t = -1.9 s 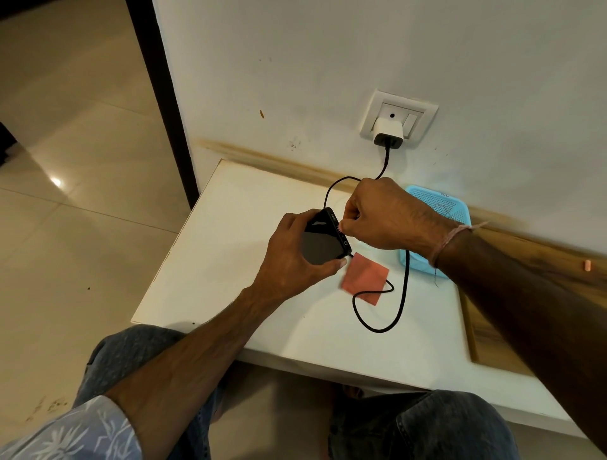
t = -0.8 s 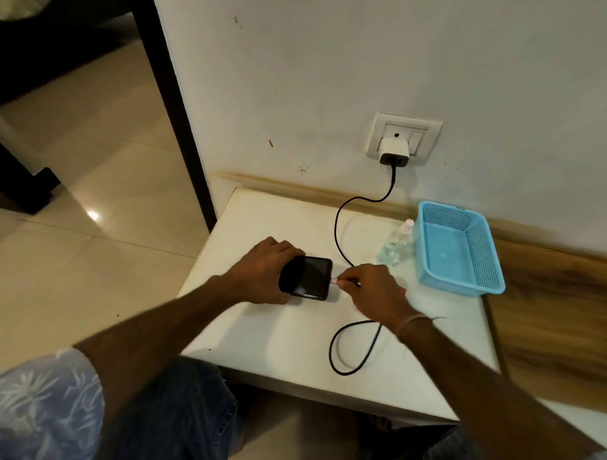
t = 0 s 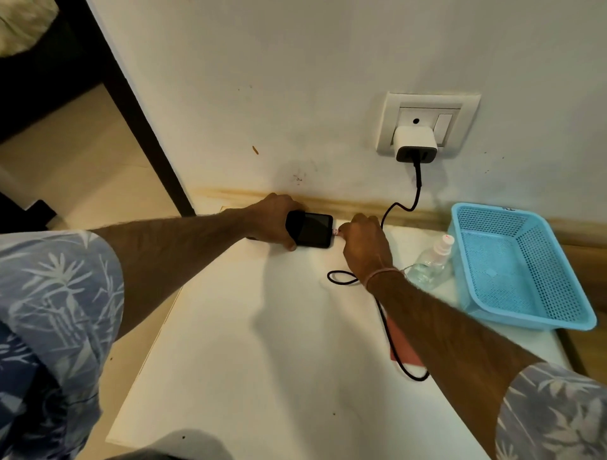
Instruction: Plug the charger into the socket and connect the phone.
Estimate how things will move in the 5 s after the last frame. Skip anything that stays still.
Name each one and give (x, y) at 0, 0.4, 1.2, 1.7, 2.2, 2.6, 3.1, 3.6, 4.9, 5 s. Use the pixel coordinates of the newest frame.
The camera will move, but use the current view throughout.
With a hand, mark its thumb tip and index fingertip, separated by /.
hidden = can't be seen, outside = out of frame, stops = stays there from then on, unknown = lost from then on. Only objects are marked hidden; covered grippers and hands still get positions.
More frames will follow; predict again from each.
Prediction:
black charging cable: (391, 340) (389, 338) (385, 311) (385, 311) (385, 311) (385, 311) (385, 311) (379, 306) (379, 300) (379, 300)
left hand: (295, 248)/(301, 221) (296, 247)/(302, 215) (326, 297)/(316, 253) (327, 307)/(317, 262) (327, 308)/(317, 262) (327, 310)/(317, 264) (294, 253)/(292, 227) (290, 247)/(294, 211) stops
right hand: (356, 235)/(345, 230) (354, 232)/(346, 227) (404, 215)/(401, 205) (452, 158)/(430, 152) (436, 157)/(423, 145) (438, 153)/(443, 133) (359, 219)/(351, 206) (345, 233)/(346, 220) (338, 230)/(337, 227) (338, 231)/(337, 227)

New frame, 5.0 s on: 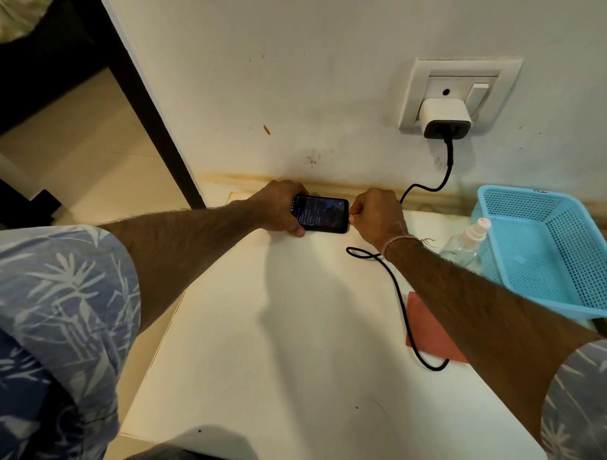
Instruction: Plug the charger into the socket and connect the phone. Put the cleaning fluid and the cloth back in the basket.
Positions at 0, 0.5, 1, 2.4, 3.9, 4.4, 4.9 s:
black charging cable: (398, 289) (398, 288) (397, 288) (397, 287) (404, 298) (395, 307) (362, 352)
red square cloth: (431, 333) (431, 333) (431, 333) (431, 333) (431, 333) (441, 333) (468, 348)
left hand: (302, 233)/(304, 197) (301, 233)/(304, 198) (302, 233)/(303, 198) (301, 233)/(302, 197) (378, 293)/(383, 276) (419, 382)/(419, 362) (331, 361)/(309, 352)
right hand: (354, 217)/(353, 213) (353, 216)/(353, 213) (353, 217)/(353, 212) (351, 218)/(352, 214) (444, 274)/(426, 273) (461, 359)/(446, 337) (486, 364)/(478, 345)

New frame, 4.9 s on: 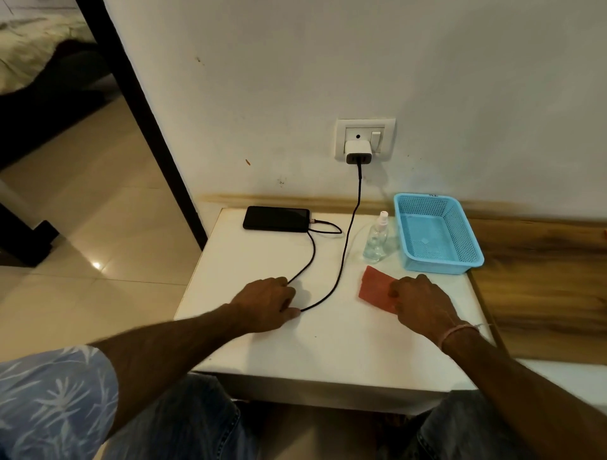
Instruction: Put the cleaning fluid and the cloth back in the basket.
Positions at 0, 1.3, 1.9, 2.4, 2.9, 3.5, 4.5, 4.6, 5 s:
black charging cable: (318, 303) (275, 247) (274, 248) (274, 249) (273, 238) (270, 237) (342, 215) stops
left hand: (297, 309)/(283, 307) (246, 246)/(246, 227) (255, 254)/(252, 248) (246, 254)/(247, 241) (249, 247)/(249, 230) (263, 255)/(250, 229) (360, 247)/(347, 232) (369, 247)/(357, 229) (370, 242)/(370, 229)
right hand: (395, 301)/(392, 292) (306, 247)/(292, 235) (298, 245)/(293, 225) (313, 250)/(303, 235) (292, 251)/(292, 226) (281, 256)/(285, 231) (385, 244)/(394, 233) (386, 245)/(398, 233) (373, 242)/(381, 227)

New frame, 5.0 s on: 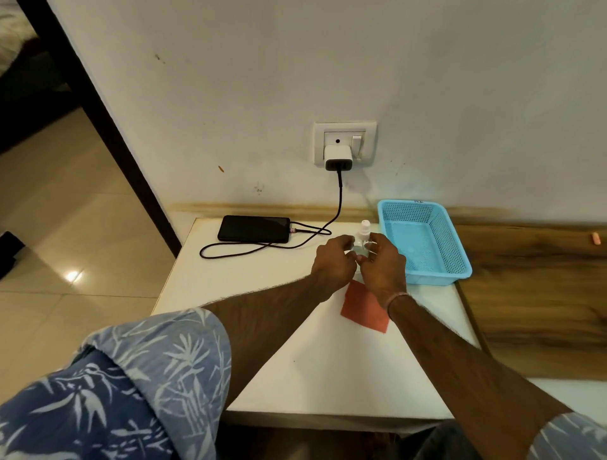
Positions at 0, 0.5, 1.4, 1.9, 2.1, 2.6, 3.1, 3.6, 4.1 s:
small clear spray bottle: (361, 244) (391, 194) (400, 201) (398, 200) (395, 205) stops
red square cloth: (365, 307) (365, 307) (365, 307) (365, 307) (365, 307) (370, 307) (369, 302) (395, 244) (416, 226)
left hand: (352, 254)/(353, 239) (377, 201)/(382, 193) (397, 197)/(392, 207) (396, 204)/(385, 206) (385, 216)/(370, 214) (363, 295)/(359, 276) (355, 289)/(351, 285) (377, 240)/(385, 245) (398, 242)/(377, 230)
right hand: (356, 254)/(364, 237) (381, 206)/(391, 187) (394, 214)/(401, 201) (395, 219)/(404, 193) (395, 224)/(409, 195) (412, 234)/(414, 212) (385, 280)/(383, 255) (407, 266)/(388, 233) (435, 245)/(410, 214)

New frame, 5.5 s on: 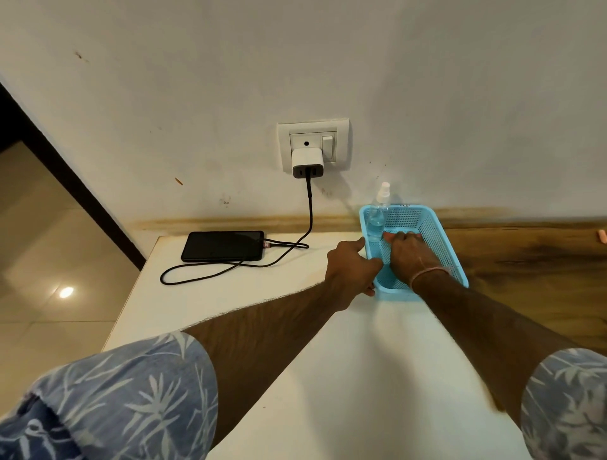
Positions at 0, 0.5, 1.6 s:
right hand: (396, 250)/(394, 235) (377, 247)/(397, 226) (380, 247)/(385, 228)

